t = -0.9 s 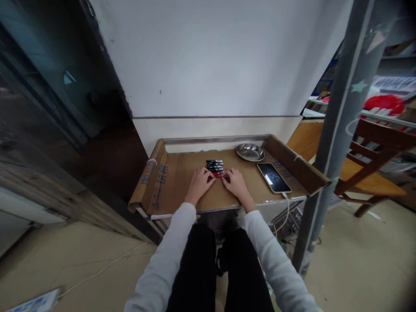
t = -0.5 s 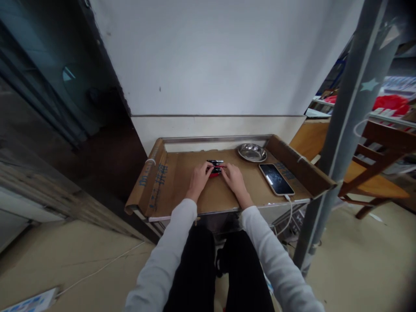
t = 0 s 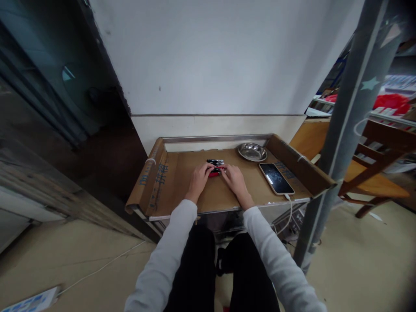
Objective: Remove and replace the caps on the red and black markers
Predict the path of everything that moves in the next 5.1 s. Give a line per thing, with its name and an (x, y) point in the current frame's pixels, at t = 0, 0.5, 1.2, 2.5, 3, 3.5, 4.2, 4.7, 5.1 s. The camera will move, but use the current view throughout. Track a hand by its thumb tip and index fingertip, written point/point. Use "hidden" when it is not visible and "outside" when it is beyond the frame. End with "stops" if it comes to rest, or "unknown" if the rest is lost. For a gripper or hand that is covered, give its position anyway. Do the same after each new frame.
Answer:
red marker: (215, 173) (215, 174) hidden (192, 165) stops
black marker: (216, 171) (216, 171) hidden (217, 172) (215, 171) (214, 173) (196, 169) (190, 168) (191, 168)
left hand: (213, 169)/(215, 168) (220, 177)/(220, 170) (216, 171)/(216, 169) (213, 175)/(214, 175) (213, 174)/(218, 170) (217, 175)/(216, 173) (199, 170)/(201, 167) (202, 169)/(205, 166) (211, 172)/(212, 170)

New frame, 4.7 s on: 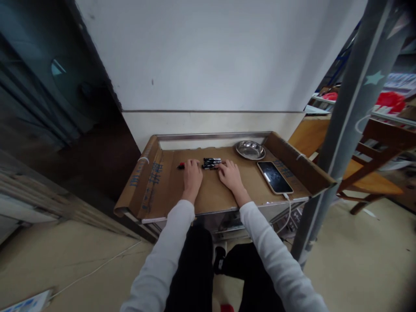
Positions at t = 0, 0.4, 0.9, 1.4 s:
left hand: (198, 169)/(201, 165) (208, 171)/(209, 169) (210, 172)/(213, 171) (211, 171)/(214, 166)

